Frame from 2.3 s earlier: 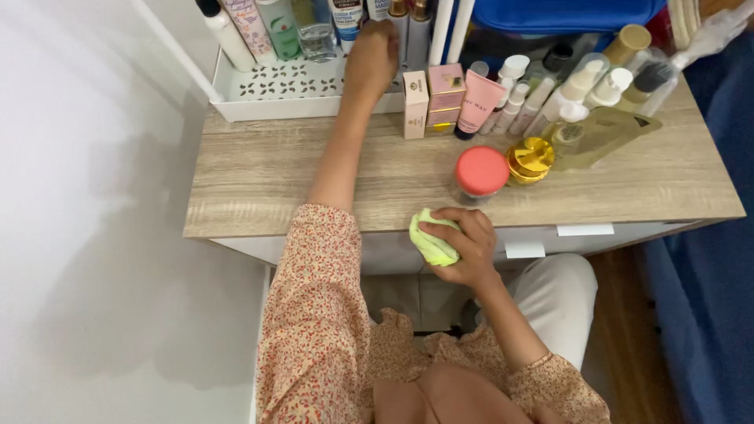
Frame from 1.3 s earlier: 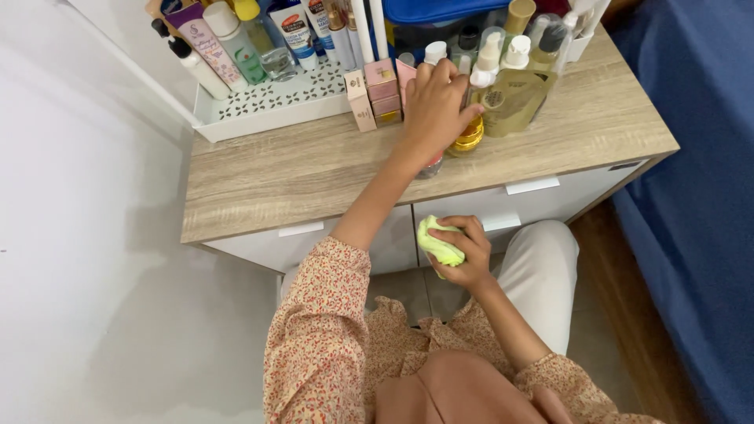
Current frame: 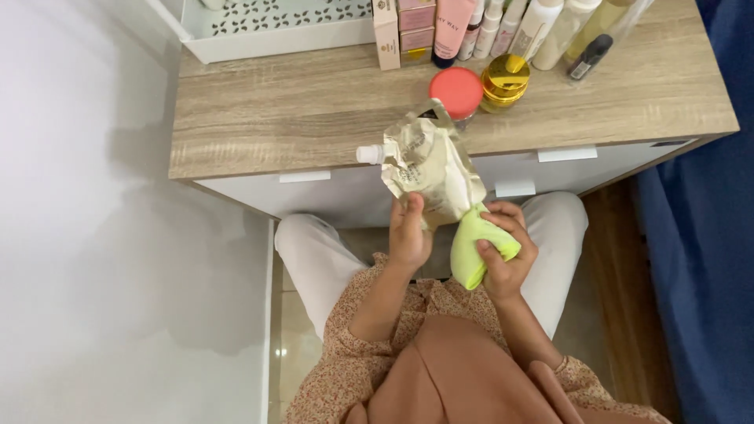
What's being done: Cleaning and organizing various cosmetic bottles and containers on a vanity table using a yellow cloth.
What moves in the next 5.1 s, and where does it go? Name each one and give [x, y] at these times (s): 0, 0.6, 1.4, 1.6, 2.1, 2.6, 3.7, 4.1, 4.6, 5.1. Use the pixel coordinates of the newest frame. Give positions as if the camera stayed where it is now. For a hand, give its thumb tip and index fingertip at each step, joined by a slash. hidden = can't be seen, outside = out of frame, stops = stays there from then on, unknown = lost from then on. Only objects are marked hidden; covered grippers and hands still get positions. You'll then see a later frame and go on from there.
yellow cloth: [477, 246] [458, 233] [432, 250] [455, 226] [465, 213] [489, 200] [445, 245] [418, 274] [445, 246] [455, 232]
gold foil spout pouch: [431, 167] [413, 183] [435, 188] [439, 184] [438, 205] [432, 209] [379, 208] [383, 206] [406, 219] [420, 226]
left hand: [420, 202]/[439, 201] [399, 213]/[402, 188] [395, 216]/[417, 189] [396, 219]/[421, 191] [405, 225]/[434, 198] [395, 222]/[422, 195] [345, 226]/[383, 178] [360, 239]/[388, 184] [382, 249]/[411, 202] [395, 254]/[419, 211]
right hand: [479, 241]/[483, 217] [446, 237]/[452, 208] [419, 257]/[417, 227] [445, 227]/[450, 198] [452, 213]/[462, 186] [480, 200]/[487, 169] [434, 249]/[434, 219] [410, 292]/[404, 258] [431, 252]/[432, 221] [443, 237]/[448, 202]

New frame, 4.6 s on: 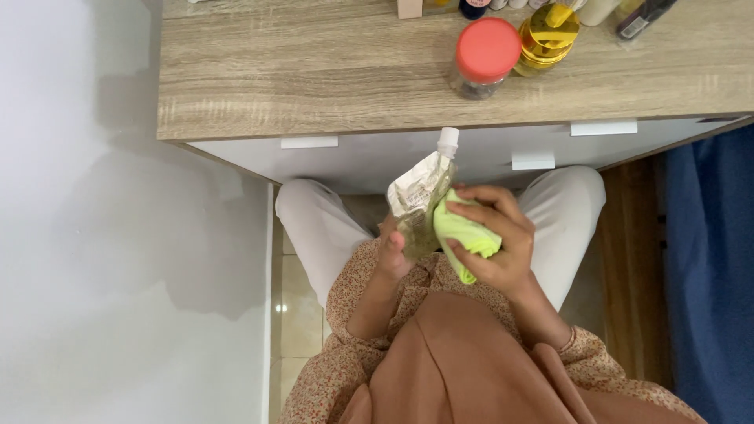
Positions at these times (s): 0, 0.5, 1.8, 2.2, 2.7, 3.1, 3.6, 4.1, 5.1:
yellow cloth: [464, 233] [478, 220] [506, 186] [446, 126] [437, 125] [438, 125] [437, 126] [435, 129] [515, 185]
gold foil spout pouch: [421, 200] [434, 207] [407, 203] [361, 116] outside outside outside stops
left hand: [394, 233]/[426, 181] [407, 238]/[433, 191] [382, 222]/[426, 166] [352, 107]/[312, 73] outside outside outside outside outside
right hand: [448, 239]/[452, 206] [464, 224]/[473, 186] [497, 186]/[499, 147] [437, 143]/[437, 105] [428, 137]/[429, 101] [428, 136]/[429, 102] [427, 139]/[429, 105] [426, 142]/[428, 107] [500, 185]/[520, 163]

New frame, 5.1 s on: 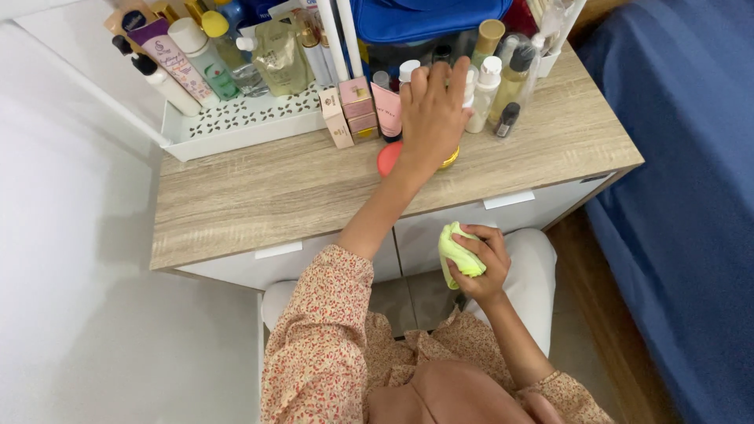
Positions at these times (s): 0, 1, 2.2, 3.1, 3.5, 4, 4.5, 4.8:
yellow cloth: [458, 253] [422, 299] [398, 279] [407, 279] [424, 266] [402, 281] [389, 302] [395, 315]
white spray bottle with yellow label: [467, 90] [356, 265] [376, 264] [394, 265] [395, 268] [386, 260] [363, 259] [345, 269]
left hand: [469, 114]/[466, 60] [319, 270]/[341, 238] [347, 277]/[357, 241] [372, 277]/[378, 244] [390, 290]/[374, 248] [377, 280]/[374, 248] [350, 278]/[342, 248] [340, 282]/[328, 252]
right hand: [448, 255]/[456, 236] [423, 307]/[416, 271] [386, 288]/[389, 262] [397, 285]/[399, 260] [418, 268]/[423, 241] [394, 289]/[392, 263] [380, 311]/[374, 286] [388, 323]/[378, 299]

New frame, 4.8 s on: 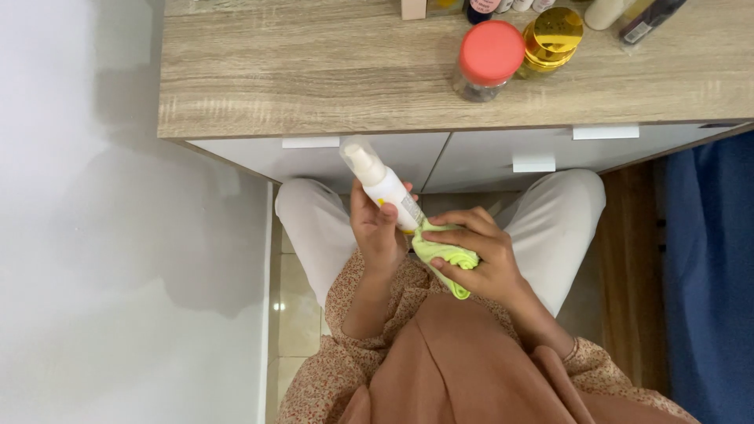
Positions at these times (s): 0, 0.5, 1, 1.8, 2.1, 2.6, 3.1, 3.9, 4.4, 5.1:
yellow cloth: [444, 254] [446, 242] [440, 246] [469, 231] [476, 230] [505, 218] [477, 226] [448, 252] [459, 251] [447, 257]
white spray bottle with yellow label: [385, 190] [393, 184] [405, 183] [436, 191] [443, 193] [451, 201] [441, 194] [398, 194] [375, 189] [383, 202]
left hand: [388, 207]/[373, 167] [370, 201]/[387, 170] [384, 202]/[398, 173] [417, 206]/[426, 178] [421, 207]/[432, 180] [457, 231]/[441, 182] [430, 213]/[430, 179] [372, 205]/[394, 172] [361, 204]/[367, 169] [376, 221]/[378, 174]
right hand: [433, 261]/[428, 234] [434, 248]/[436, 220] [424, 258]/[429, 228] [453, 238]/[461, 207] [462, 234]/[469, 204] [505, 215]/[508, 183] [464, 229]/[467, 196] [438, 253]/[434, 225] [452, 254]/[451, 225] [427, 255]/[427, 230]

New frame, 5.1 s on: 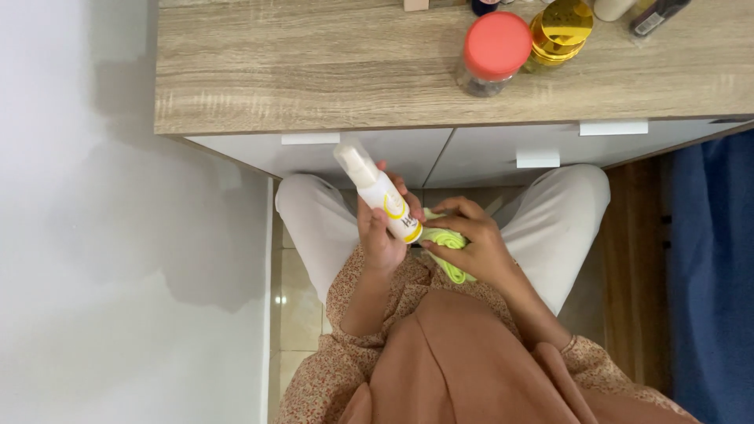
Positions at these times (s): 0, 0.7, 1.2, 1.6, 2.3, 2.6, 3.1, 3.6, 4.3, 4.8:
yellow cloth: [448, 250] [494, 227] [494, 233] [420, 138] [420, 131] [421, 130] [420, 129] [435, 143] [548, 202] [563, 200]
white spray bottle with yellow label: [382, 194] [422, 219] [401, 211] [321, 53] outside outside outside outside stops
white flip-cap bottle with floral label: [613, 8] [613, 8] [613, 8] [613, 8] [613, 8] [613, 8] [613, 8] [613, 8] outside [691, 32]
left hand: [375, 214]/[377, 165] [425, 238]/[431, 195] [412, 230]/[405, 188] [322, 89]/[318, 45] outside outside outside outside outside [599, 73]/outside
right hand: [427, 247]/[427, 222] [479, 234]/[473, 206] [472, 235]/[461, 216] [411, 157]/[408, 127] [409, 148]/[409, 119] [411, 148]/[412, 118] [411, 145]/[412, 115] [423, 160]/[427, 132] [543, 196]/[560, 178] [599, 196]/[587, 168]

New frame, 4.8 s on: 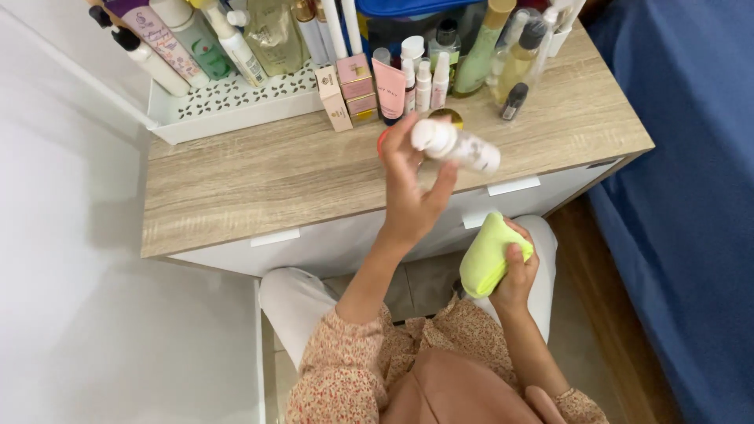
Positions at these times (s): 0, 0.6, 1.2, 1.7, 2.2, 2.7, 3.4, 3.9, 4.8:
yellow cloth: [491, 253] [412, 286] [402, 291] [389, 299] [399, 286] [437, 253] [394, 290] [398, 308] [410, 284]
white flip-cap bottle with floral label: [457, 146] [375, 254] [379, 240] [374, 245] [396, 247] [399, 266] [371, 250] [363, 268] [383, 260]
left hand: [455, 163]/[413, 116] [343, 264]/[355, 229] [359, 251]/[363, 223] [354, 252]/[362, 227] [379, 256]/[382, 229] [391, 270]/[391, 243] [359, 260]/[367, 237] [340, 276]/[335, 238] [360, 267]/[370, 250]
right hand: [514, 245]/[504, 225] [395, 303]/[410, 266] [389, 298]/[393, 272] [379, 312]/[378, 287] [388, 295]/[387, 274] [427, 251]/[431, 227] [383, 300]/[382, 276] [392, 315]/[386, 292] [401, 286]/[400, 261]

